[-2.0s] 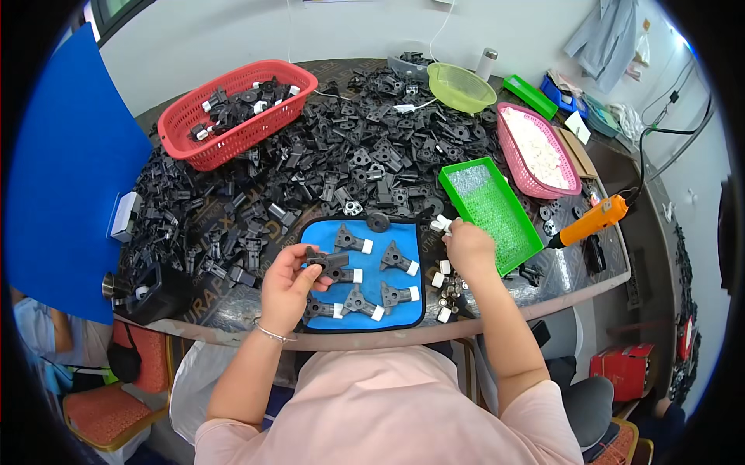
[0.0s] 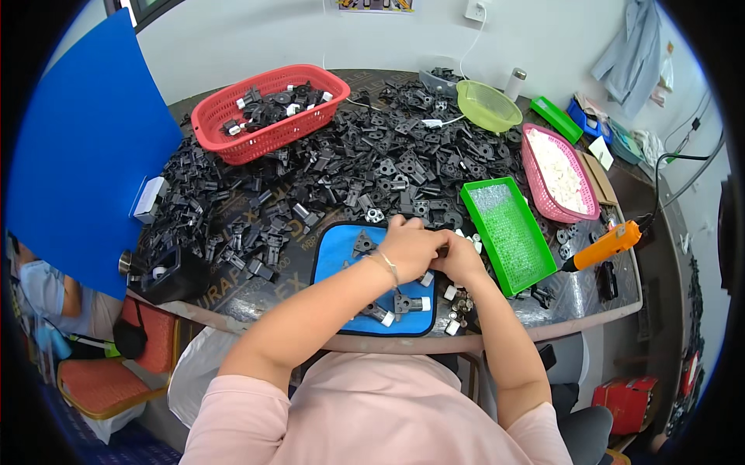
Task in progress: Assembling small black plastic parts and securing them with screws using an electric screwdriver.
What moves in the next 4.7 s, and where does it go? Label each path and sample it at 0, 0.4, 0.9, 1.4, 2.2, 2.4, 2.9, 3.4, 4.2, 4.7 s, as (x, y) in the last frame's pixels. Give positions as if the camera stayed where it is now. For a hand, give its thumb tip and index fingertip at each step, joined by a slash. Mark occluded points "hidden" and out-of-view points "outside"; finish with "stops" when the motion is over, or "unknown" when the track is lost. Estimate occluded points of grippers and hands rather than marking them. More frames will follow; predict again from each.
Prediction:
black triangular bracket with white cap: (442, 249) (437, 237) (372, 243) (377, 252) stops
black triangular bracket with white cap: (364, 245) (369, 247) (342, 246) (334, 244) stops
left hand: (429, 255)/(441, 241) (356, 251)/(363, 231) (332, 256)/(338, 237) (356, 287)/(356, 266) (307, 317)/(301, 306) (309, 319)/(304, 311) (307, 308)/(305, 303) (302, 299)/(301, 296) stops
right hand: (426, 264)/(431, 240) (428, 253)/(434, 226) (382, 257)/(371, 225) (392, 336)/(379, 314) outside outside outside outside (463, 303)/(463, 297) (408, 302)/(405, 298)

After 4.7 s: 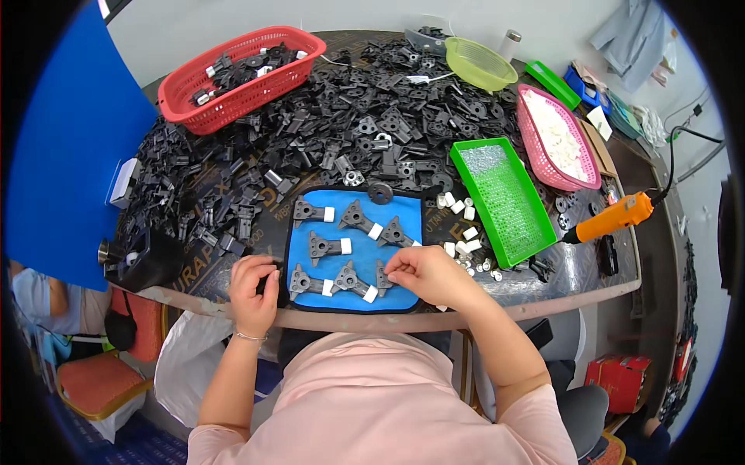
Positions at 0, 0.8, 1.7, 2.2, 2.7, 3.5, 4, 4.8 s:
right hand: (394, 275)/(391, 270) (395, 279)/(395, 268) (405, 260)/(403, 241) (407, 239)/(411, 217) (398, 280)/(399, 265) (395, 273)/(398, 256) (366, 215)/(374, 198) (400, 281)/(403, 269)

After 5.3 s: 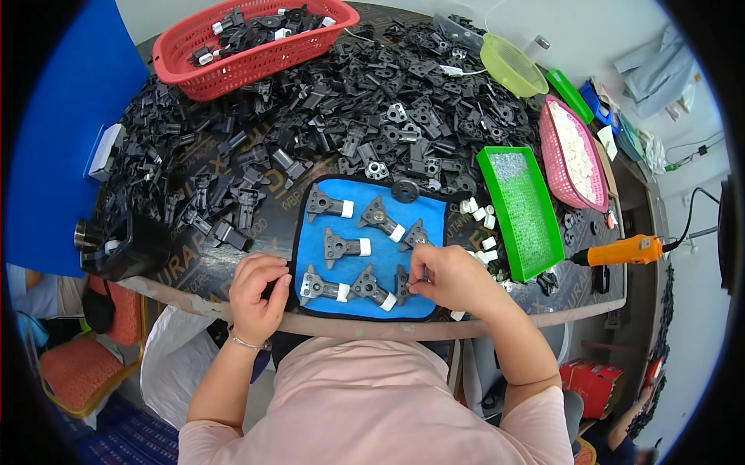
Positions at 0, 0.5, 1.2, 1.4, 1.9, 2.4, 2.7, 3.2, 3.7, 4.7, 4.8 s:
right hand: (416, 287)/(422, 274) (377, 290)/(384, 271) (376, 300)/(368, 270) (376, 294)/(373, 268) (385, 300)/(381, 280) (383, 301)/(380, 279) (471, 274)/(473, 262) (461, 292)/(469, 282) (465, 279)/(475, 270) (460, 265)/(468, 256) (443, 263)/(451, 253)

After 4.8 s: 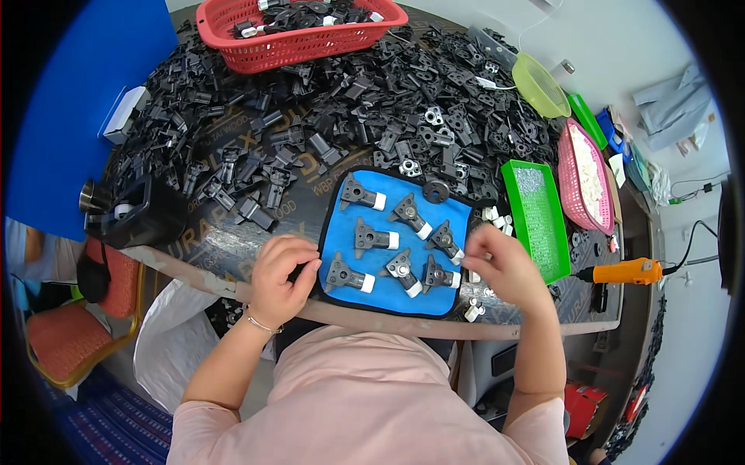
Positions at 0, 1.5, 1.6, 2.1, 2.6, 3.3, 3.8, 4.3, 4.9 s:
right hand: (464, 264)/(473, 256) (378, 238)/(382, 224) (374, 243)/(380, 228) (351, 272)/(351, 257) (489, 266)/(497, 256) (484, 275)/(492, 272) (475, 302)/(481, 300) (474, 302)/(482, 299) (453, 261)/(467, 247)

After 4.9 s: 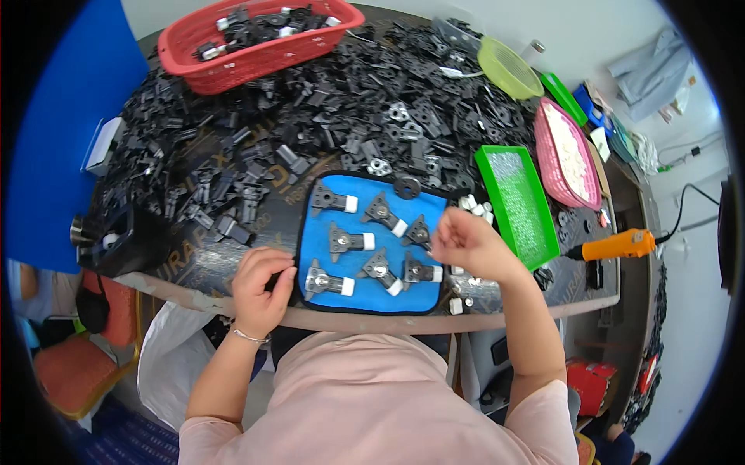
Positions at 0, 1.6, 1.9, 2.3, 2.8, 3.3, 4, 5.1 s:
handful of black plastic discs: hidden (520, 120) (511, 119) (509, 126) (526, 106) (480, 84) (233, 241) (233, 241)
left hand: (289, 269)/(289, 265) (284, 263)/(282, 262) (289, 267)/(285, 266) (290, 266)/(287, 263) (288, 265)/(285, 263) (287, 251)/(270, 228) (221, 248)/(223, 217) (267, 229)/(261, 231)
right hand: (433, 256)/(445, 241) (513, 134)/(524, 116) (502, 133)/(514, 113) (494, 122)/(513, 105) (510, 118)/(525, 104) (461, 107)/(467, 80) (288, 225)/(271, 200) (290, 242)/(273, 201)

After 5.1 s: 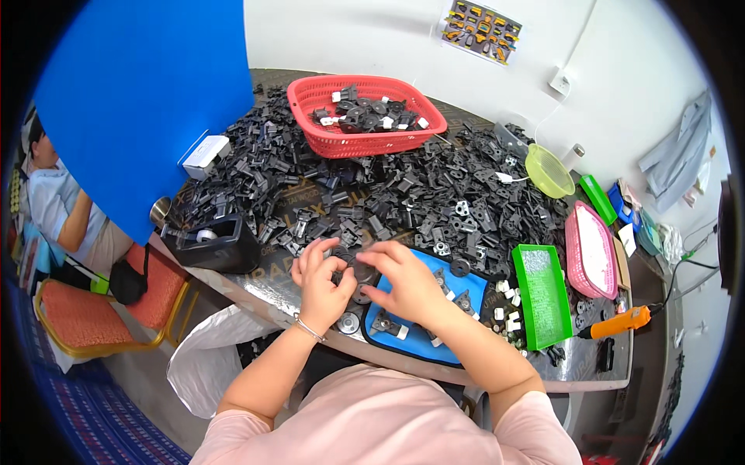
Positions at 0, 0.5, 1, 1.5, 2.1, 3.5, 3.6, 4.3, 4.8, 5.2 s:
black round plastic disc: (363, 272) (423, 257) (403, 265) stops
black round plastic disc: hidden (362, 293) (362, 293) (364, 293) (408, 296) (431, 280) (432, 284) (420, 299) (409, 298) (408, 296)
left hand: (350, 273)/(345, 273) (367, 272)/(361, 258) (327, 290)/(323, 282) (320, 286)/(317, 282) stops
right hand: (369, 286)/(366, 253) (417, 269)/(423, 243) (403, 278)/(406, 255) (372, 306)/(366, 281) (408, 313)/(422, 285) (426, 302)/(430, 272) (429, 302)/(432, 272) (419, 320)/(420, 289) (411, 315)/(410, 286) (410, 314)/(408, 281)

